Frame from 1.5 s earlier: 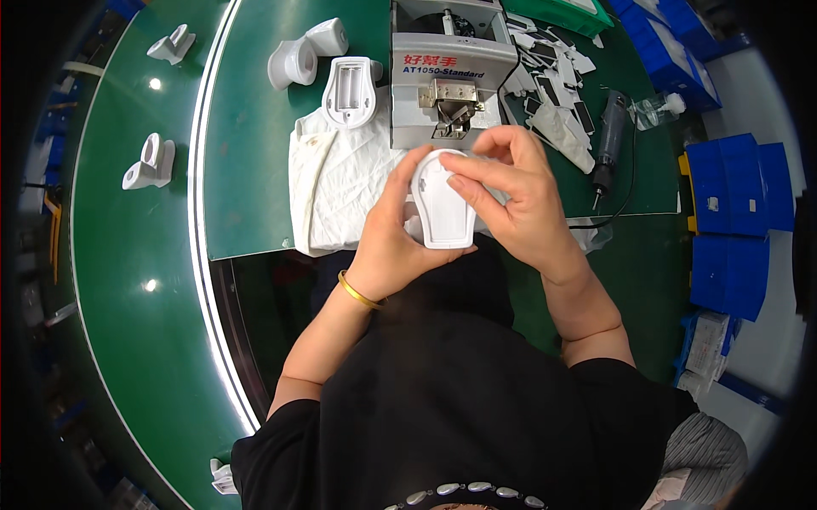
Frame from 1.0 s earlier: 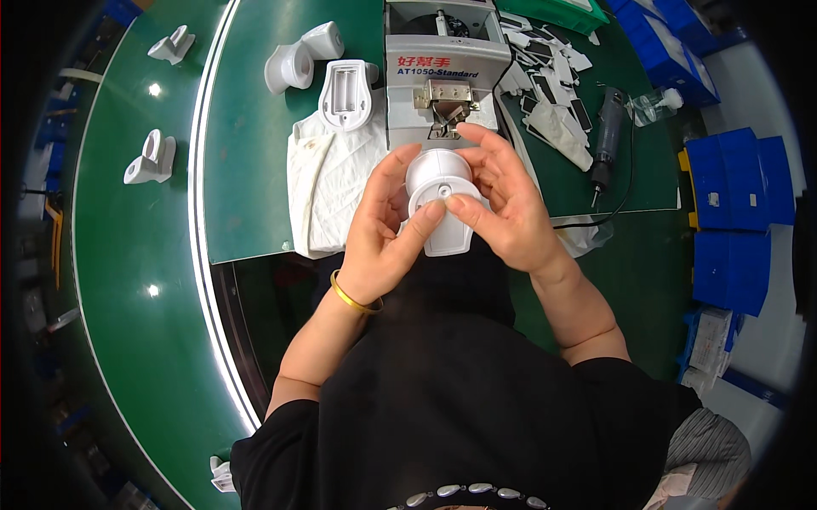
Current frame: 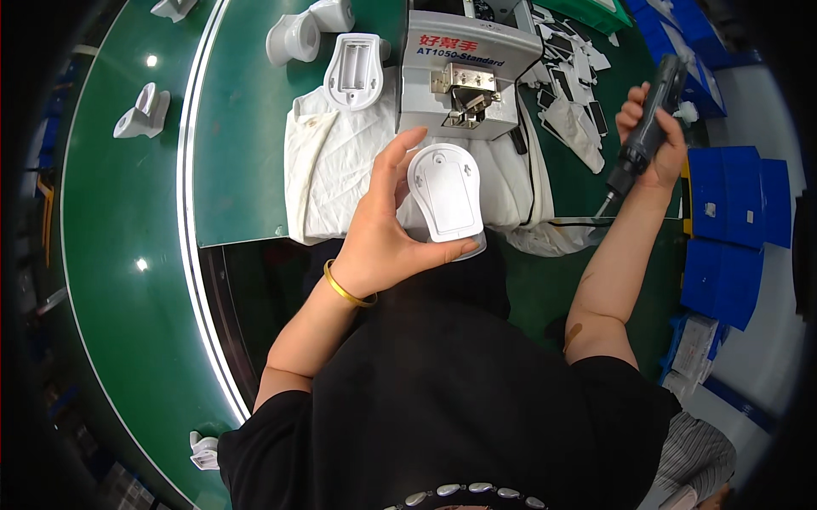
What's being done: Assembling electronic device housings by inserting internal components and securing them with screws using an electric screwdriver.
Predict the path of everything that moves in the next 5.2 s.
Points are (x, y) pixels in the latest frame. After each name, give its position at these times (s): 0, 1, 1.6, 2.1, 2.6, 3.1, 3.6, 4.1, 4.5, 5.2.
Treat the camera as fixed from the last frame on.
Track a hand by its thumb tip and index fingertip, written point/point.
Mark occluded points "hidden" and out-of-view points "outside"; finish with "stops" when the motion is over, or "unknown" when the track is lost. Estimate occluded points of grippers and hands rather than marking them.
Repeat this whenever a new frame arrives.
white plastic housing: (446, 195) (456, 200) (455, 187) (454, 171) (448, 162) (444, 165) (488, 180) (579, 208) (537, 172) (502, 190)
dark electric screwdriver: (647, 130) (594, 5) (594, 60) (569, 36) (591, 42) (607, 122) (624, 134) stops
small white wiping rag: (574, 134) (574, 134) (574, 134) (574, 134) (574, 134) (574, 134) (555, 106) (588, 141) (676, 94) (678, 115)
left hand: (467, 246)/(419, 131) (457, 244)/(476, 188) (459, 236)/(473, 180) (456, 223)/(471, 164) (451, 214)/(464, 156) (444, 214)/(452, 158) (473, 230)/(496, 158) (550, 252)/(566, 137) (514, 228)/(497, 108) (484, 244)/(453, 122)
right hand: (659, 121)/(638, 86) (535, 0)/outside (524, 67)/(542, 13) (495, 59)/(518, 12) (553, 33)/(565, 15) (600, 96)/(603, 106) (570, 140)/(576, 137) (595, 145)/(593, 135) (679, 99)/(675, 90) (680, 113)/(684, 109)

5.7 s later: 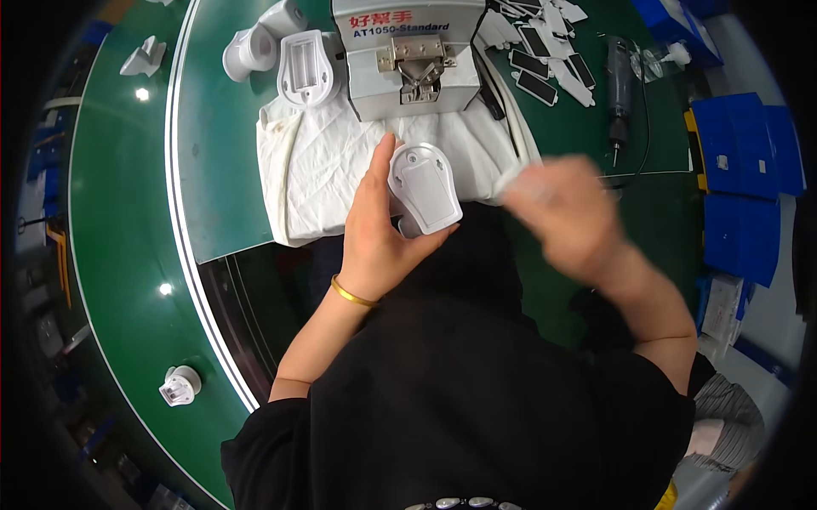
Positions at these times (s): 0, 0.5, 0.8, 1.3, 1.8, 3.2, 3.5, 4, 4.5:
white plastic housing: (424, 189) (418, 197) (415, 199) (411, 194) (405, 214) (130, 162) stops
white plastic housing: (180, 385) (180, 385) (180, 385) (180, 385) (180, 385) (179, 310) (163, 303) (446, 191) (432, 157)
small white wiping rag: (517, 182) (471, 225) (476, 219) (471, 220) (562, 102) (588, 87) stops
left hand: (447, 227)/(388, 138) (446, 226)/(392, 149) (446, 224)/(397, 152) (443, 223)/(398, 152) (441, 230)/(366, 149) (191, 309)/(154, 288) (175, 323)/(154, 307) (445, 241)/(421, 119) (460, 219)/(405, 106)
right hand: (551, 197)/(527, 179) (479, 251)/(456, 236) (490, 246)/(458, 230) (481, 241)/(450, 226) (561, 113)/(568, 88) (382, 212)/(365, 189) (359, 225)/(343, 200) (451, 212)/(435, 139) (515, 65)/(520, 55)

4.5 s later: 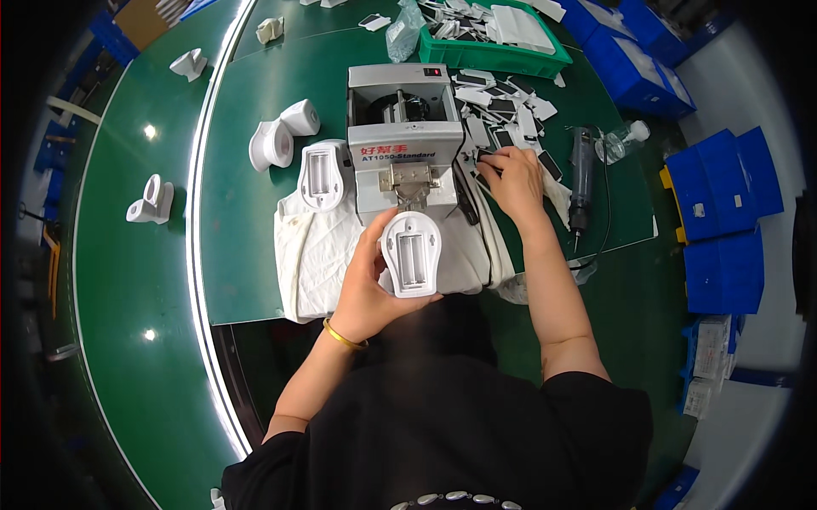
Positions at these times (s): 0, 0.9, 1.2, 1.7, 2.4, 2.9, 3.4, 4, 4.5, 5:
white plastic housing: (411, 254) (399, 254) (401, 259) (394, 277) (389, 289) (393, 292) (392, 292) (396, 296) stops
dark electric screwdriver: (581, 180) (581, 180) (581, 180) (581, 180) (581, 180) (581, 180) (591, 166) (462, 114) (452, 106) (455, 93)
white battery cover: (488, 158) (483, 135) (425, 257) (414, 280) (417, 296) (408, 287) (406, 291) (414, 297) stops
left hand: (435, 302)/(392, 211) (428, 306)/(385, 216) (436, 302)/(395, 217) (430, 309)/(396, 229) (405, 289)/(374, 223) (430, 327)/(392, 241) (422, 327)/(396, 256) (420, 323)/(420, 275) unknown
right hand: (485, 167)/(489, 157) (484, 141)/(486, 128) (443, 238)/(433, 213) (425, 262)/(416, 245) (419, 280)/(431, 205) (528, 177)/(541, 154) (587, 168)/(576, 154) (405, 154)/(425, 68) (406, 107)/(416, 50) (393, 97)/(420, 47)

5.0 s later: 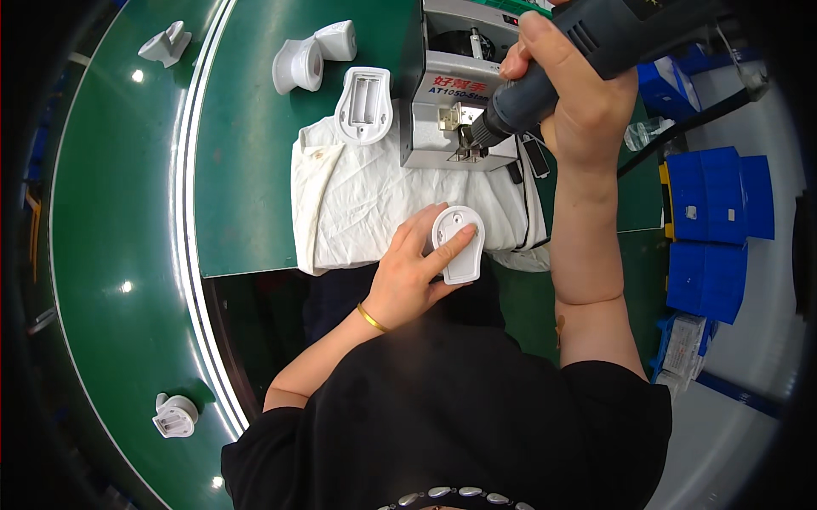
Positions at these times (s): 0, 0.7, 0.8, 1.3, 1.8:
dark electric screwdriver: (594, 54) (601, 246) (604, 254) (583, 222) (562, 214)
right hand: (528, 31)/outside (554, 195)/(587, 129) (551, 196)/(586, 130) (534, 193)/(567, 142) (517, 178)/(547, 118)

